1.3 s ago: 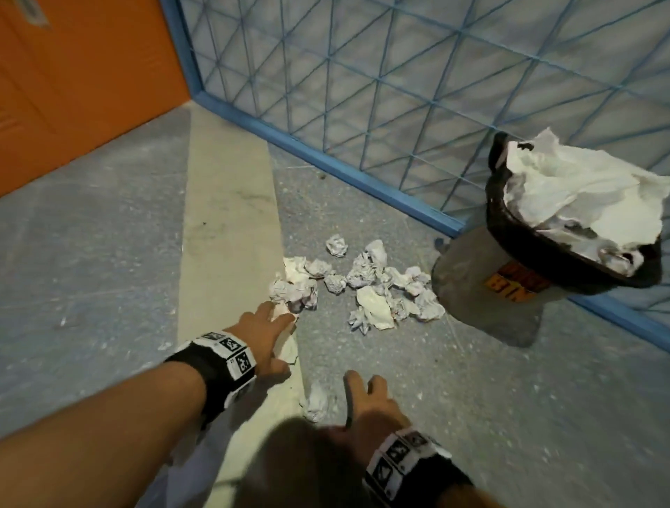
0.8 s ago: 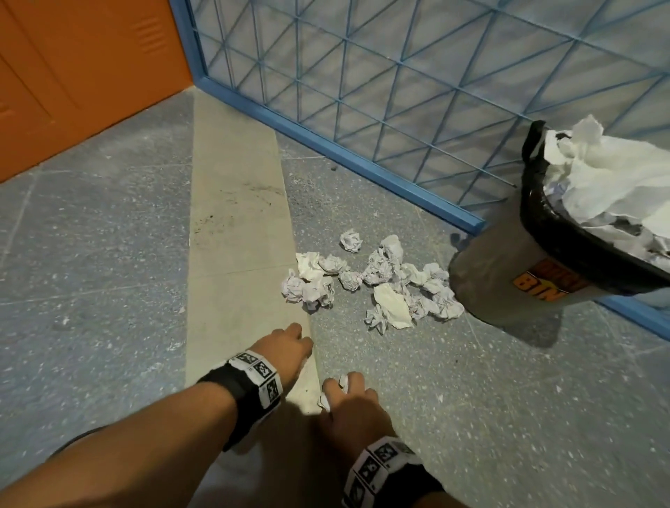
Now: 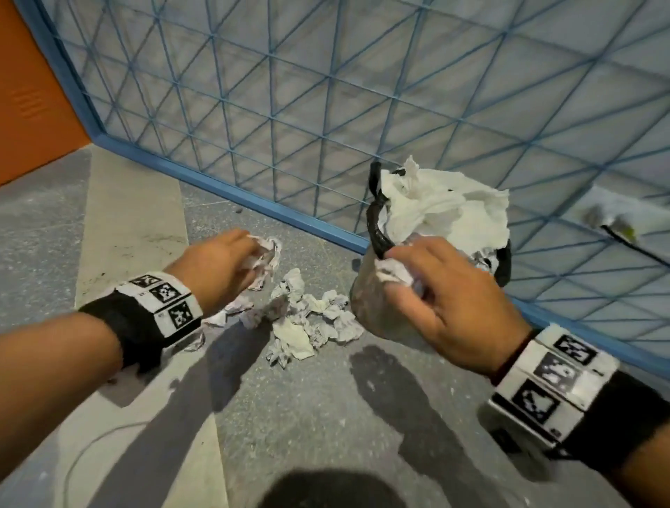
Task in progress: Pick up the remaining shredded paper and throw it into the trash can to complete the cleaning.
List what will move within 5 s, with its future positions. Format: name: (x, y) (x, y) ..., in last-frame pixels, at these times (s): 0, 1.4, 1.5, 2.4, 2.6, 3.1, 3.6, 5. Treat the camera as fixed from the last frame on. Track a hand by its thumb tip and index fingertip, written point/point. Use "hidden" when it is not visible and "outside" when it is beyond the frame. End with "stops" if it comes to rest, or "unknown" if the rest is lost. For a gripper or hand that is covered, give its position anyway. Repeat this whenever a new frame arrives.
crumpled cream paper wad: (293, 337) (293, 337) (293, 337) (274, 361) (276, 378) (478, 186) hidden hidden
crumpled white paper wad: (222, 313) (222, 313) (222, 313) hidden hidden (425, 152) hidden hidden
crumpled white paper ball: (347, 328) (347, 328) (347, 328) (347, 328) (347, 328) (347, 328) (347, 328) (335, 318)
left hand: (262, 271)/(262, 253) (413, 185)/(399, 188) (358, 191)/(347, 192) (209, 343)/(212, 336) (207, 353)/(207, 348) (433, 165)/(427, 142) (425, 249)/(413, 244) (268, 326)/(279, 302)
right hand: (388, 286)/(381, 256) (467, 194)/(459, 182) (409, 211)/(404, 208) (272, 374)/(271, 354) (274, 387)/(272, 372) (461, 185)/(467, 171) (452, 232)/(450, 240) (334, 339)/(328, 323)

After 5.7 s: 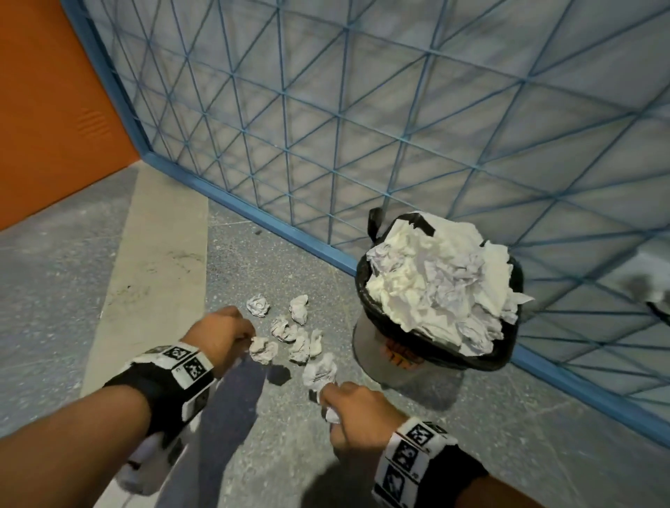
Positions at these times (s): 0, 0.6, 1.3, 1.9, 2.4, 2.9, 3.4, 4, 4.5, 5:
round crumpled paper ball: (258, 306) (258, 306) (258, 306) (258, 306) (256, 303) (267, 304) (278, 304) (331, 243) (404, 159) hidden
crumpled white paper ball: (319, 372) (516, 256) hidden hidden hidden hidden hidden hidden hidden hidden
bunch of crumpled white paper: (296, 329) (296, 329) (296, 329) (296, 329) (288, 326) (280, 369) (303, 375) (281, 365) (478, 211) hidden
left hand: (249, 342)/(255, 336) (438, 224)/(441, 222) (434, 242)/(423, 238) (262, 291)/(263, 271) (239, 359)/(262, 294) (240, 370)/(249, 356) (237, 336)/(243, 323) (292, 326)/(293, 326) (415, 166)/(428, 151) (428, 248)/(433, 236)
right hand: (337, 427)/(323, 406) (529, 267)/(501, 249) (476, 275)/(456, 252) (284, 353)/(277, 330) (284, 365)/(277, 299) (278, 367)/(282, 358) (299, 385)/(295, 360) (283, 355)/(276, 331) (468, 228)/(481, 210) (466, 269)/(463, 254)

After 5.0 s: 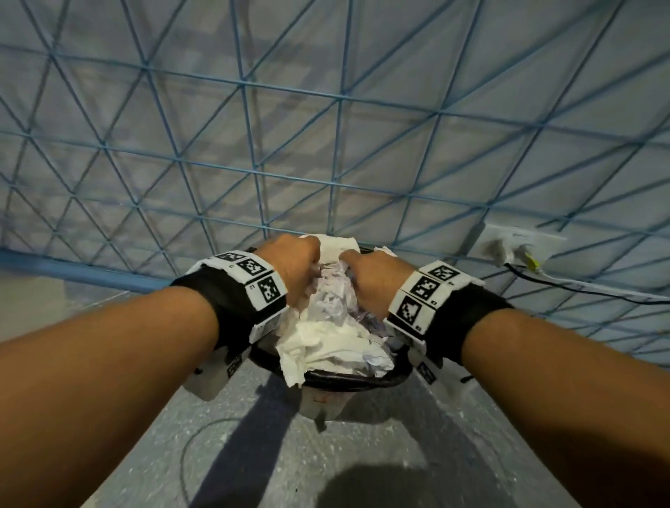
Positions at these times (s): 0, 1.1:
left hand: (313, 274)/(315, 260) (308, 299)/(301, 302)
right hand: (354, 285)/(348, 269) (342, 297)/(349, 295)

